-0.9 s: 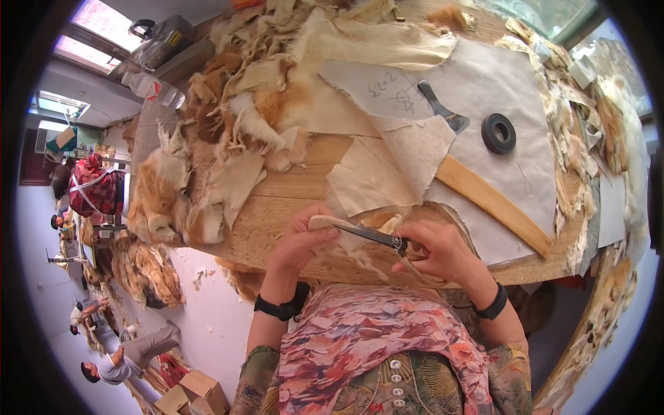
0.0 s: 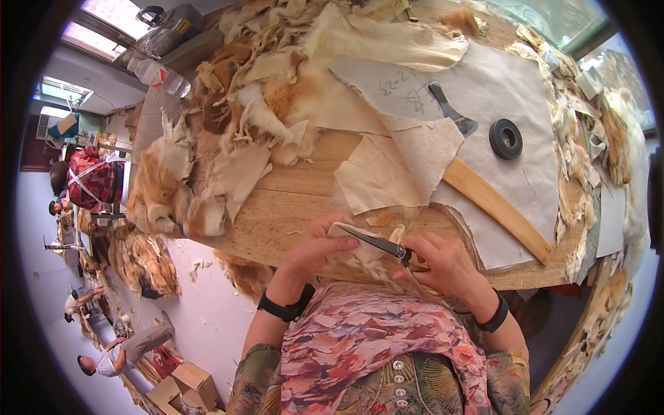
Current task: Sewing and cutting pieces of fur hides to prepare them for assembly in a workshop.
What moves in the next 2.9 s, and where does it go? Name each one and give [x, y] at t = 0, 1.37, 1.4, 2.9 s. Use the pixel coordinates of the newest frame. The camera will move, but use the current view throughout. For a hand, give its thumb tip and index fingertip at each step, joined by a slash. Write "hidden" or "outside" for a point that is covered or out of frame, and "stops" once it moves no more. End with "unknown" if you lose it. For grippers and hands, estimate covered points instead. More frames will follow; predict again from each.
metal scissors: [392, 248] [547, 209] [548, 209] [558, 210]
small cream fur hide scrap: [365, 250] [341, 237] [336, 230] [322, 215]
left hand: [356, 243]/[355, 233] [330, 219]/[326, 208] [326, 214]/[321, 201] [318, 233]/[317, 220]
right hand: [400, 276]/[407, 244] [536, 224]/[548, 216] [537, 224]/[550, 216] [532, 179]/[533, 179]

